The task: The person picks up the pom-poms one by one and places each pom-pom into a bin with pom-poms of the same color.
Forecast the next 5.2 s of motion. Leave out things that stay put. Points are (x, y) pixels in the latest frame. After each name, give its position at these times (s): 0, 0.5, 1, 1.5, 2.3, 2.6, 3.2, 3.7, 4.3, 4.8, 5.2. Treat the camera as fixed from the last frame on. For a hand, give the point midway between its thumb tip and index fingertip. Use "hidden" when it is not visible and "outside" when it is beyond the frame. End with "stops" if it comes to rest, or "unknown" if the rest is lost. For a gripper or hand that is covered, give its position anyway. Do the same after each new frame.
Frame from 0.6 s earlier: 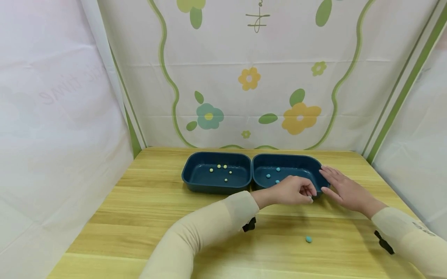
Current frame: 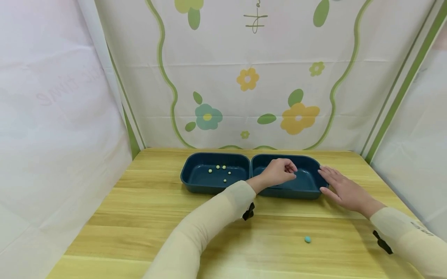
left hand: (298, 176) (290, 171) (285, 169) (283, 170) (296, 176) (302, 181) (311, 207) (315, 229) (315, 244) (313, 248) (313, 247)

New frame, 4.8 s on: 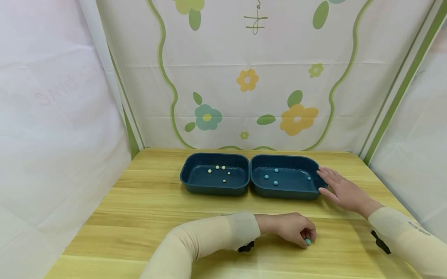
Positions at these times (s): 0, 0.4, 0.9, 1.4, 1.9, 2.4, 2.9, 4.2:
larger teal pom-pom: (308, 242) (308, 242) (310, 235) (309, 203) (299, 180) (291, 174) (290, 175) (301, 180)
left hand: (312, 248) (312, 247) (314, 239) (314, 206) (303, 183) (295, 176) (293, 177) (288, 179)

